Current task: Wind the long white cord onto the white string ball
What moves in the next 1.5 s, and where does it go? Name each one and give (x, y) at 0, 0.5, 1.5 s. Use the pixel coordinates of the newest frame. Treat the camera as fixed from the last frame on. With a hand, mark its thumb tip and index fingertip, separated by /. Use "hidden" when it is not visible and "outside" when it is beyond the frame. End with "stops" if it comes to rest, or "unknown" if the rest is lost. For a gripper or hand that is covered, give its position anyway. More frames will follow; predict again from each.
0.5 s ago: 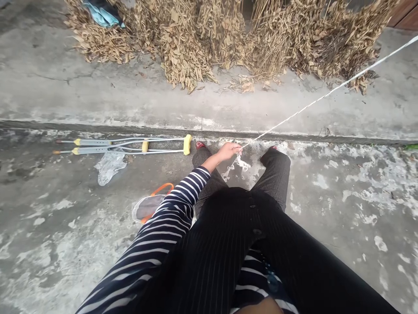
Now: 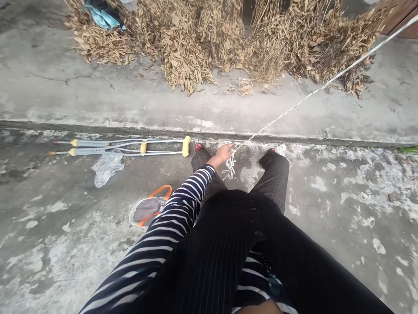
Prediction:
white string ball: hidden outside (260, 143)
long white cord: (248, 140) (259, 162) (245, 168)
left hand: (233, 152)/(234, 147) (281, 80)/(284, 63) (247, 149)/(245, 156)

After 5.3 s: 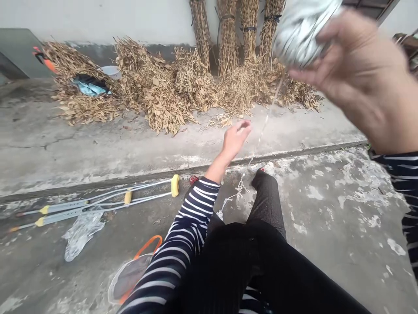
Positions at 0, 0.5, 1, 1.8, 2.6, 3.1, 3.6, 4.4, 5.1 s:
white string ball: (304, 31) (276, 107) (267, 141) (257, 146) (309, 127) (278, 143) (258, 153) (266, 131) (271, 107)
long white cord: (251, 161) (247, 169) (235, 178) (239, 194) (226, 172) (233, 163) (226, 180) (235, 181) (239, 179)
left hand: (254, 128)/(254, 125) (256, 138)/(257, 146) (232, 180)/(231, 189) (256, 154)/(256, 147) (227, 170)/(227, 174) (233, 166)/(233, 171) (227, 158)/(226, 166) (252, 156)/(251, 161) (248, 161)/(246, 168)
right hand: (299, 57)/(288, 39) (278, 110)/(277, 101) (265, 144)/(271, 134) (262, 151)/(257, 138) (319, 130)/(315, 125) unknown

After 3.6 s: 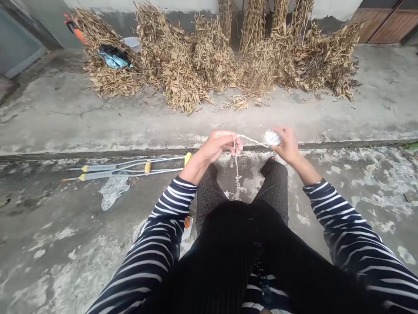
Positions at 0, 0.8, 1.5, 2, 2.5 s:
white string ball: (272, 138) (286, 112) (296, 83) (271, 153) (277, 140)
long white cord: (236, 161) (245, 163) (249, 161) (245, 163) (238, 169)
left hand: (240, 138)/(238, 146) (266, 140)/(264, 145) (262, 145)/(258, 151) (259, 136)/(258, 143) (255, 146)/(254, 152)
right hand: (264, 140)/(267, 129) (279, 119)/(288, 99) (284, 97)/(296, 67) (275, 158)/(264, 147) (280, 145)/(277, 128)

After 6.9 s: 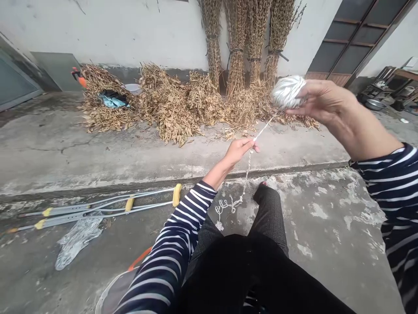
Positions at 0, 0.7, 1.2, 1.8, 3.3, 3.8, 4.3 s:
white string ball: (289, 92) (345, 50) (324, 15) (252, 74) (246, 165) (249, 170) (280, 161)
long white cord: (248, 166) (228, 168) (224, 166) (240, 170) (223, 186) (227, 202) (230, 195)
left hand: (258, 141)/(257, 148) (234, 157)/(232, 162) (225, 170)/(223, 166) (259, 105)/(261, 113) (237, 141)/(234, 151) (243, 166)/(242, 171) (240, 183)/(240, 189)
right hand: (291, 98)/(290, 87) (351, 59)/(354, 42) (325, 29)/(345, 13) (252, 86)/(253, 68) (252, 172)/(241, 153) (251, 181)/(250, 160) (281, 170)/(284, 152)

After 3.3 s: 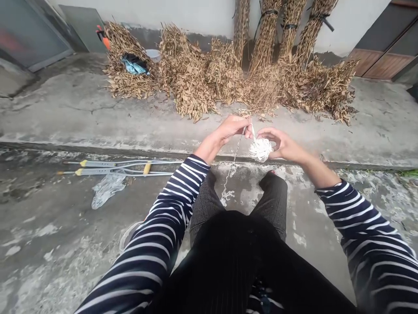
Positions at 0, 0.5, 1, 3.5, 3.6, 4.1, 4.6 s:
white string ball: (261, 149) (263, 155) (300, 150) (375, 58) (335, 68) (302, 98) (298, 121)
long white cord: (233, 166) (235, 182) (239, 177) (259, 178) (257, 174) (264, 161) (248, 173)
left hand: (255, 122)/(250, 132) (257, 150)/(254, 155) (250, 167)/(249, 173) (245, 166)/(247, 165) (258, 144)/(260, 139) (289, 116)/(291, 127) (269, 142)/(267, 150)
right hand: (266, 157)/(258, 136) (263, 166)/(266, 145) (299, 161)/(307, 142) (358, 78)/(369, 34) (331, 90)/(337, 48) (301, 111)/(306, 79) (296, 134)/(303, 111)

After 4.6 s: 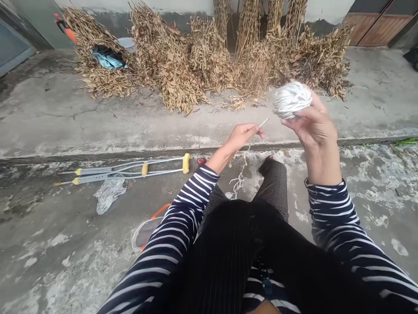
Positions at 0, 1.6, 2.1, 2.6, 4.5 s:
white string ball: (292, 100) hidden (294, 53) hidden hidden
long white cord: (246, 161) (233, 155) (245, 163) (240, 161) (238, 150)
left hand: (263, 126)/(263, 135) (234, 154)/(234, 160) (256, 147)/(256, 148) (241, 150)/(240, 153) (238, 153)/(237, 157)

